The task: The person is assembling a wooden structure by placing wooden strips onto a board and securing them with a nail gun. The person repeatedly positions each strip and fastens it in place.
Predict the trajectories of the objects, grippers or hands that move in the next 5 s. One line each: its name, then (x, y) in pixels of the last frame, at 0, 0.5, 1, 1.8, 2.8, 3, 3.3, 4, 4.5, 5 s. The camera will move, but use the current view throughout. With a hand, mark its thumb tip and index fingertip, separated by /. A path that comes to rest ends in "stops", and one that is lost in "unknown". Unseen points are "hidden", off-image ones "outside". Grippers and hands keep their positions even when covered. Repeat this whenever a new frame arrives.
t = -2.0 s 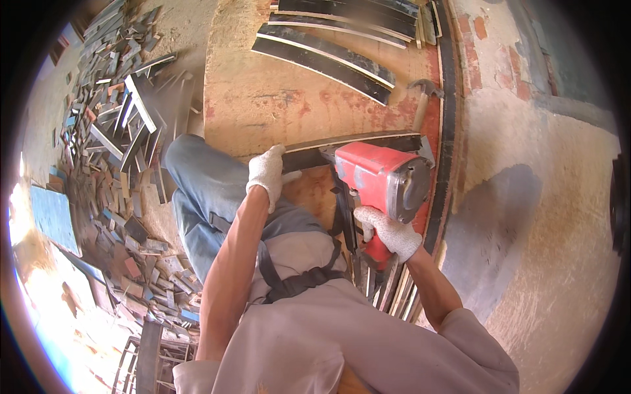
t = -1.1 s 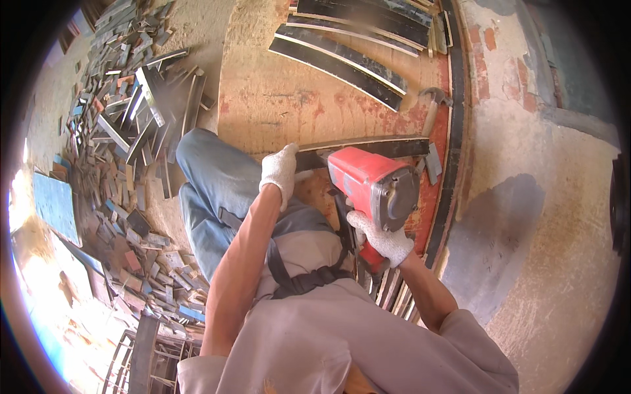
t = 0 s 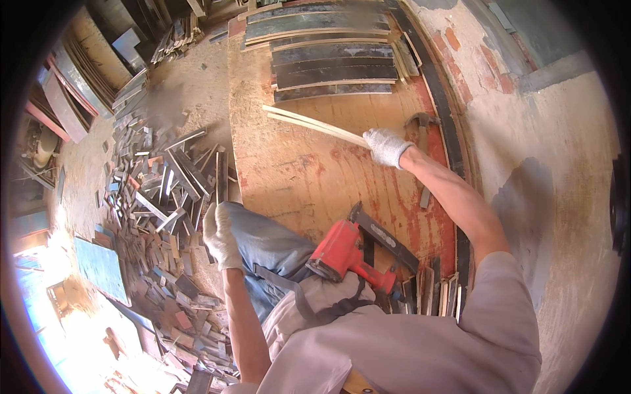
red nail gun: (347, 254) (347, 254) (347, 254) (347, 254) (347, 254) (347, 254) (347, 254) (347, 254) (344, 252) (441, 197)
black plywood strip: (320, 129) (340, 194) (358, 202) (339, 188) (337, 197) (336, 198) (336, 198) (336, 194) stops
black plywood strip: (320, 122) (338, 187) (327, 182) hidden (336, 188) (335, 189) (335, 189) hidden hidden hidden
left hand: (220, 206)/(216, 202) (277, 190)/(265, 187) (269, 205)/(265, 204) (268, 206)/(267, 204) (272, 208)/(265, 204) (270, 209)/(263, 205) (269, 209)/(262, 206) (343, 190)/(337, 187) stops
right hand: (375, 151)/(374, 142) (383, 185)/(391, 165) (423, 177)/(420, 171) (398, 165)/(398, 160) (396, 181)/(397, 177) (395, 183)/(397, 178) (395, 183)/(397, 178) (394, 178)/(397, 178) (355, 276)/(366, 243) (431, 219)/(434, 227)

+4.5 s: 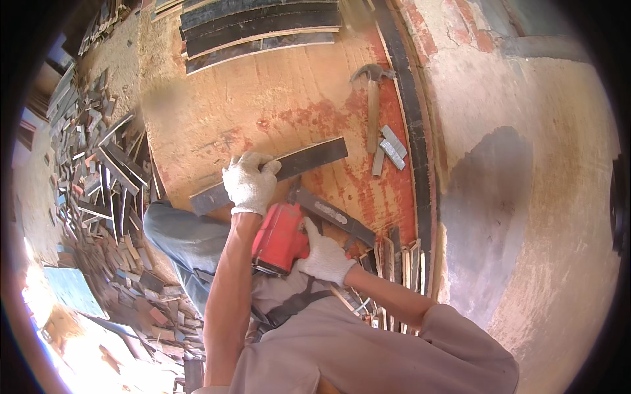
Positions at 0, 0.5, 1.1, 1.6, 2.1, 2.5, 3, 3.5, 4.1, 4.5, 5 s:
red nail gun: (287, 238) (397, 176) (388, 174) (366, 178) (369, 186) (352, 200) (343, 204) (316, 211) (309, 215) (293, 228) (284, 237)
black plywood strip: (271, 170) (272, 170) (271, 170) (270, 170) (277, 169) (303, 168) (300, 168) (295, 166) (293, 164) (166, 178) (112, 190)
black plywood strip: hidden hidden hidden hidden (274, 159) (299, 156) (295, 157) (292, 157) (289, 156) (159, 172) (115, 187)
left hand: (273, 165)/(269, 162) (275, 164)/(269, 164) (276, 163)/(270, 164) (276, 163)/(268, 163) (197, 184)/(205, 196) (235, 187)/(244, 188) (235, 186)/(245, 186) (236, 185)/(246, 185) (234, 184)/(243, 183) (131, 232)/(127, 221) (190, 218)/(182, 215)
right hand: (304, 262)/(311, 221) (386, 199)/(389, 209) (378, 196)/(374, 197) (356, 202)/(352, 200) (361, 204)/(366, 213) (344, 223)/(349, 235) (336, 224)/(332, 218) (317, 232)/(322, 237) (311, 238)/(311, 225) (303, 248)/(315, 209) (292, 32)/(285, 12)

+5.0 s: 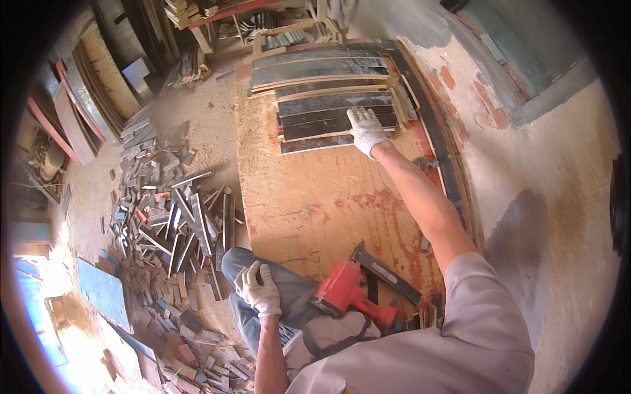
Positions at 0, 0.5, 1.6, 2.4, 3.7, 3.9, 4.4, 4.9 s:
black plywood strip: (335, 126) (335, 126) (329, 129) (326, 129) (335, 228) (335, 230) (351, 248) (342, 242)
mottled plywood strip: hidden hidden (326, 119) (324, 119) (333, 220) (334, 223) (329, 227) (336, 230)
left hand: (265, 268)/(258, 265) (261, 268)/(254, 265) (262, 267)/(255, 265) (263, 267)/(254, 265) (273, 232)/(266, 231) (271, 230)/(265, 229) (272, 237)/(267, 228) (268, 238)/(265, 231)
right hand: (355, 129)/(348, 111) (346, 144)/(348, 134) (358, 129)/(353, 110) (359, 129)/(358, 104) (382, 223)/(394, 205) (386, 226)/(396, 212) (417, 233)/(412, 230) (402, 229)/(399, 226)

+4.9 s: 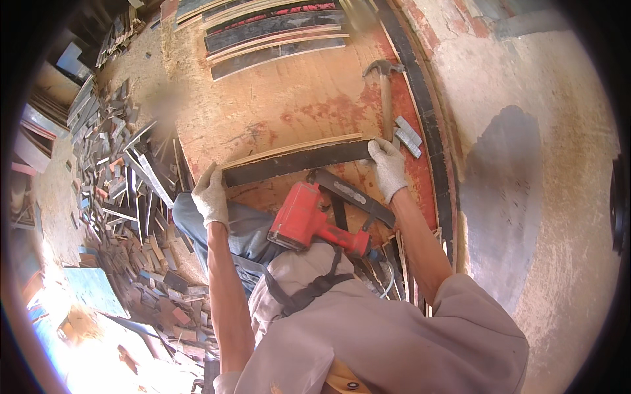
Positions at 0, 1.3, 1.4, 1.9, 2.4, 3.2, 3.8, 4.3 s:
red nail gun: (308, 218) (308, 218) (308, 218) (308, 218) (308, 218) (308, 218) (320, 212) (403, 158)
black plywood strip: (299, 162) (292, 166) (289, 167) (289, 171) (290, 170) (289, 163) stops
mottled plywood strip: (293, 149) (290, 155) (287, 158) (286, 161) hidden hidden hidden hidden
left hand: (218, 171)/(215, 164) (222, 181)/(213, 175) (219, 182)/(210, 177) (217, 188)/(210, 183) (265, 178)/(246, 157) (291, 157)/(287, 156) stops
right hand: (371, 142)/(367, 139) (359, 143)/(358, 138) (355, 146)/(355, 140) (354, 149)/(355, 144) (351, 147)/(355, 146) (352, 144)/(358, 144) (342, 232)/(344, 203) (394, 189)/(402, 201)

